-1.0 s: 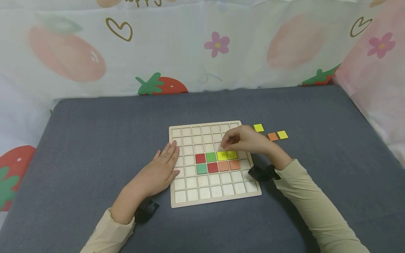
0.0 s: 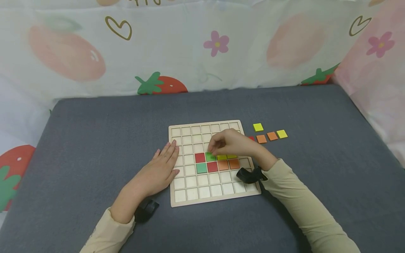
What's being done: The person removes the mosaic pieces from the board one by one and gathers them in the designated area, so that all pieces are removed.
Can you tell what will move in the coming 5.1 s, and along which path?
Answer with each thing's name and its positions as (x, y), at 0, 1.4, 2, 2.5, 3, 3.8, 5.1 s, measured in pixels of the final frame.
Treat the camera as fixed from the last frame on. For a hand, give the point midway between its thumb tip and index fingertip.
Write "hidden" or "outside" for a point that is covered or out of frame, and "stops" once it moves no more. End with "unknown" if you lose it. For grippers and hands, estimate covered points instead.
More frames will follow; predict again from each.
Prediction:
red square mosaic tile: (200, 158) (200, 158) (200, 158) (199, 158) (199, 159) (203, 157) (225, 157)
right hand: (208, 152) (197, 156) (198, 156) (198, 155) (197, 155) (201, 152) (222, 151)

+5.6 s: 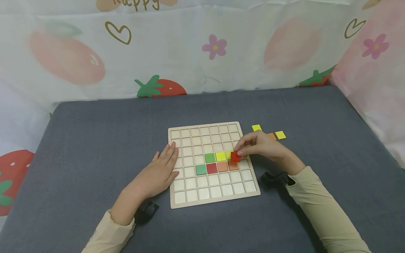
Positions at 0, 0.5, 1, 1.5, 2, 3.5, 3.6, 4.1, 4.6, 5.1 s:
red square mosaic tile: (235, 157) (239, 157) (246, 154) (252, 151) stops
right hand: (232, 152) (236, 152) (242, 149) (247, 146) (249, 147) (250, 149) (250, 149) (250, 149) (250, 146) (242, 148)

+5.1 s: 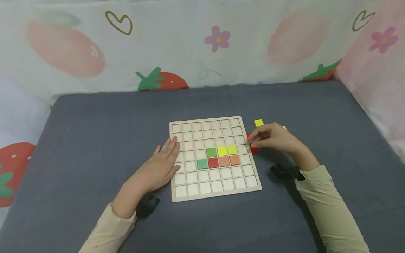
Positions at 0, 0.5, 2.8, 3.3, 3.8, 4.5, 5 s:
right hand: (244, 143) (231, 143) (208, 146) (207, 146) (207, 148) stops

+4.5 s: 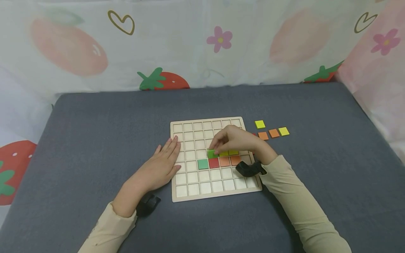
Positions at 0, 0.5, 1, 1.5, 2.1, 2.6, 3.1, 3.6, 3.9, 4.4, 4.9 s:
lime green square mosaic tile: (213, 154) (214, 154) (217, 153) (225, 153) (236, 150) (242, 147) (247, 144) (250, 144) (253, 143) (257, 143) (260, 142)
right hand: (209, 151) (210, 150) (214, 148) (222, 148) (232, 146) (237, 143) (243, 140) (245, 139) (247, 139) (251, 138) (254, 137)

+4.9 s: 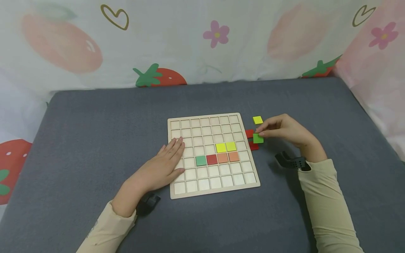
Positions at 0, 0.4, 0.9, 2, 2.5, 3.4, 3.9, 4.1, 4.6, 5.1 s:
lime green square mosaic tile: (258, 138) (261, 139) (264, 139) (266, 144) stops
right hand: (252, 134) (255, 134) (257, 135) stops

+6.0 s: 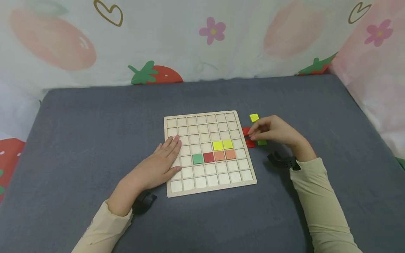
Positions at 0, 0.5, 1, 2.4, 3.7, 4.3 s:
right hand: (244, 137) (239, 140) (236, 142) (229, 142) (217, 141) (215, 143)

